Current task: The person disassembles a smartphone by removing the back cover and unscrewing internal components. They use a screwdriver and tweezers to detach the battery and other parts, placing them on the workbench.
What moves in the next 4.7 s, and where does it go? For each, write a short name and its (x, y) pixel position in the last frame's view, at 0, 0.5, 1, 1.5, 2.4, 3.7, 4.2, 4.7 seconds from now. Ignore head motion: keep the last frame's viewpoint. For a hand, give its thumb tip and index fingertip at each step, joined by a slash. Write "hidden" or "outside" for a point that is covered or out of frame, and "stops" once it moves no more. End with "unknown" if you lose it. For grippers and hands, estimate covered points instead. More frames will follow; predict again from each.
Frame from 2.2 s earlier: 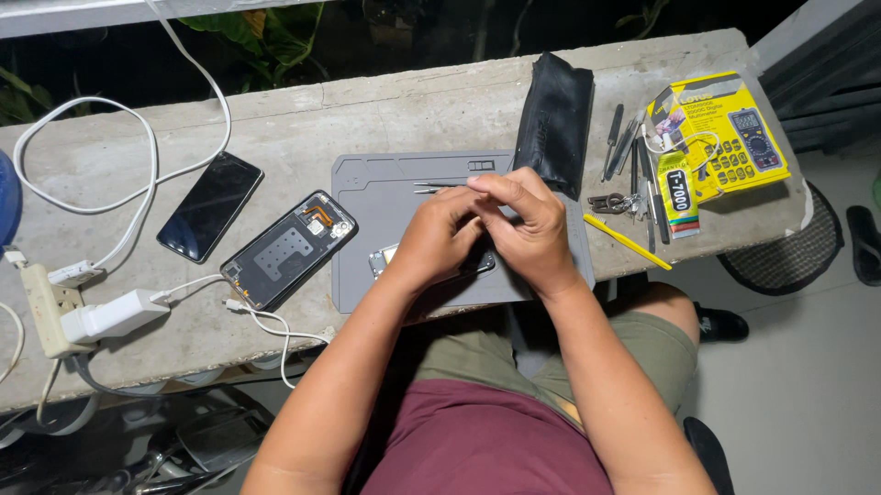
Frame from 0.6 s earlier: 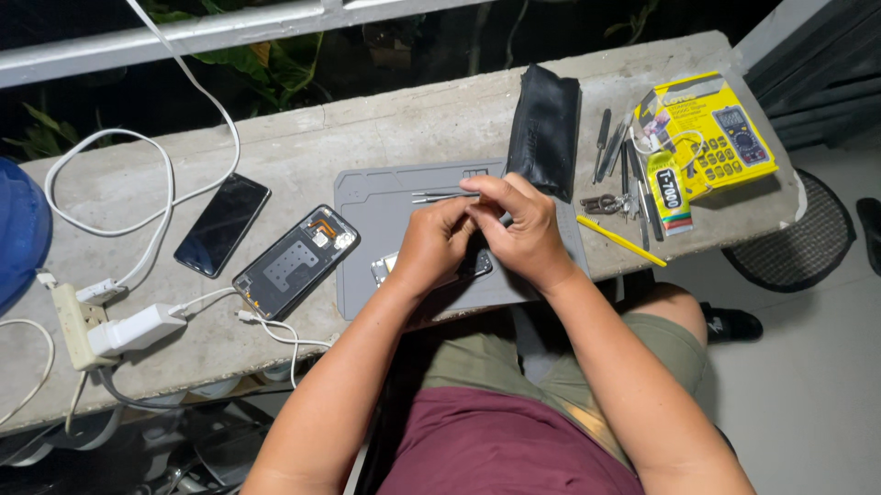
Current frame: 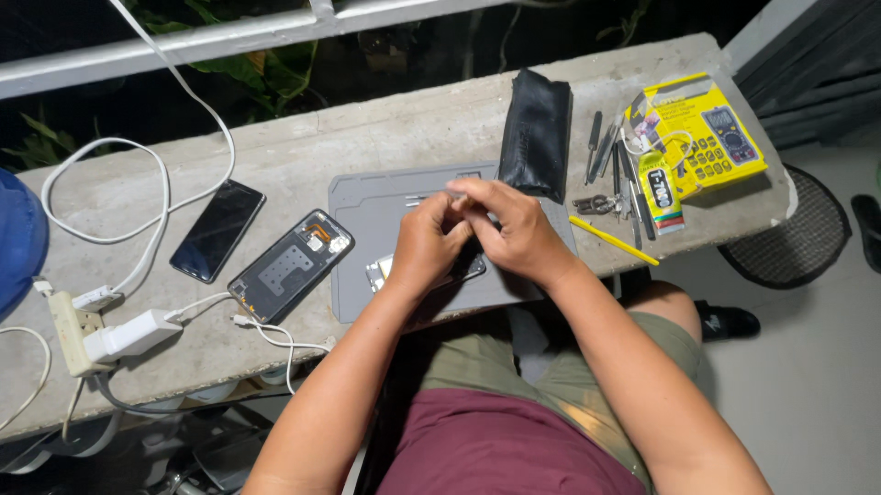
gold precision screwdriver: hidden hidden hidden hidden hidden (483, 204) (500, 204) (504, 208)
left hand: (472, 224)/(464, 218) (466, 223)/(459, 224) (469, 227)/(460, 226) (471, 227)/(461, 223) (474, 224)/(477, 229) (436, 223)/(449, 194) (436, 216)/(446, 200) (430, 208)/(438, 193)
right hand: (462, 210)/(446, 191) (455, 213)/(436, 192) (457, 213)/(451, 186) (459, 213)/(448, 189) (465, 214)/(462, 186) (468, 215)/(479, 174) (499, 208)/(523, 162) (489, 212)/(486, 197)

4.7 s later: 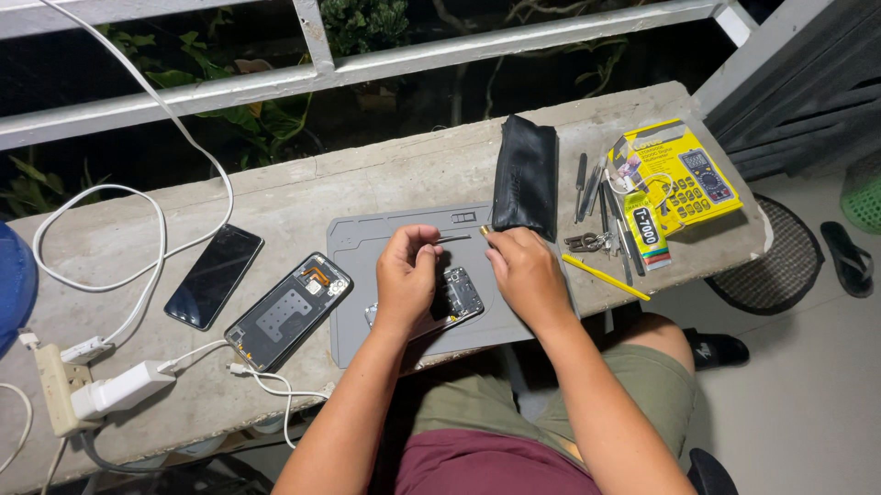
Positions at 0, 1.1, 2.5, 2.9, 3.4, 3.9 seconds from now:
left hand: (429, 250)/(437, 235) (401, 243)/(407, 232) (404, 241)/(410, 231) (405, 242)/(410, 231) (403, 242)/(408, 230) (495, 313)/(466, 321)
right hand: (487, 252)/(483, 238) (480, 272)/(475, 271) (480, 269)/(468, 272) (477, 268)/(469, 271) (473, 269)/(466, 271) (440, 230)/(432, 228)

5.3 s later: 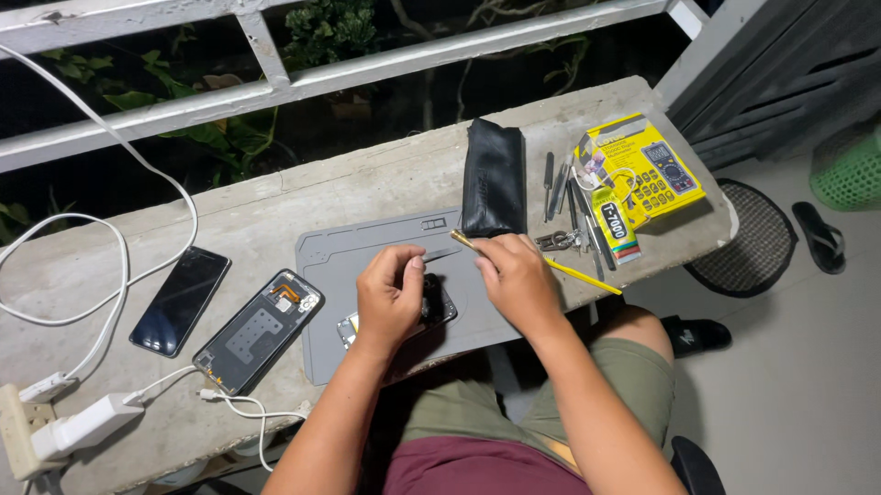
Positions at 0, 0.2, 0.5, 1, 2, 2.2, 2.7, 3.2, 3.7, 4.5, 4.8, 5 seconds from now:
gold precision screwdriver: (479, 249) (479, 245) (499, 249) (474, 267) (488, 280) (483, 280) (462, 284) hidden hidden (440, 270) stops
left hand: (417, 258)/(427, 255) (400, 255)/(410, 245) (393, 254)/(402, 242) (415, 260)/(426, 248) (437, 343)/(418, 271) unknown
right hand: (481, 257)/(471, 246) (483, 254)/(472, 234) (502, 256)/(498, 244) (471, 274)/(495, 233) (484, 285)/(522, 250) (477, 286)/(510, 252) (455, 286)/(469, 256) (435, 278)/(432, 262) (430, 276)/(422, 256) (441, 272)/(425, 247) (440, 273)/(424, 249) (437, 278)/(428, 251)

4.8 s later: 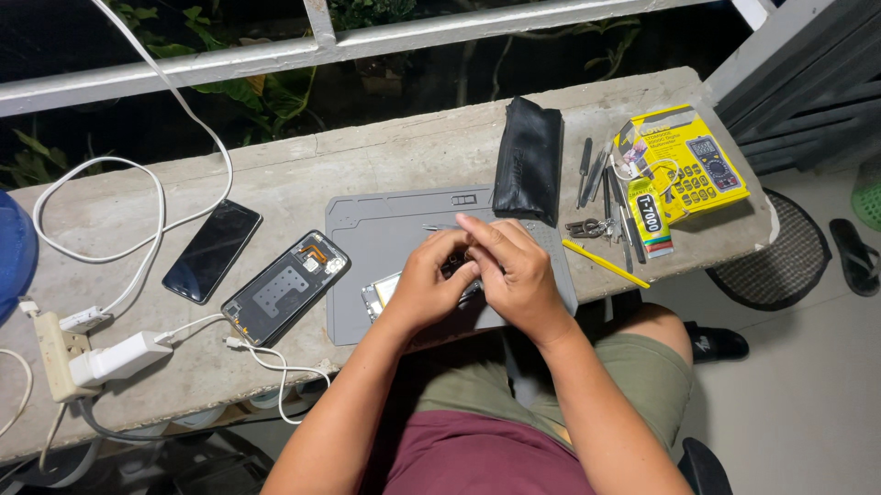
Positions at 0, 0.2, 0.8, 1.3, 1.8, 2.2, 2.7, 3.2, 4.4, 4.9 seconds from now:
opened smartphone with exposed internals: (421, 290) (421, 290) (421, 290) (421, 290) (421, 290) (421, 290) (421, 290) (422, 286) (422, 288) (392, 262)
gold precision screwdriver: (471, 241) (473, 241) (476, 238) (482, 241) (474, 242) (481, 244) (510, 228) (513, 240) (521, 235) (521, 235)
left hand: (482, 264)/(474, 252) (474, 255)/(478, 255) (480, 261)/(469, 248) (473, 255)/(477, 253) (482, 261)/(471, 242) (454, 239)/(451, 223) (455, 241)/(452, 226) (441, 279)/(436, 245) (434, 283)/(425, 263) (402, 250)/(405, 245)
right hand: (469, 246)/(456, 220) (465, 251)/(460, 222) (473, 244)/(461, 214) (472, 246)/(469, 215) (470, 247)/(467, 216) (478, 244)/(485, 209) (511, 233)/(531, 190) (503, 241)/(493, 232) (469, 280)/(464, 251) (471, 276)/(466, 250)

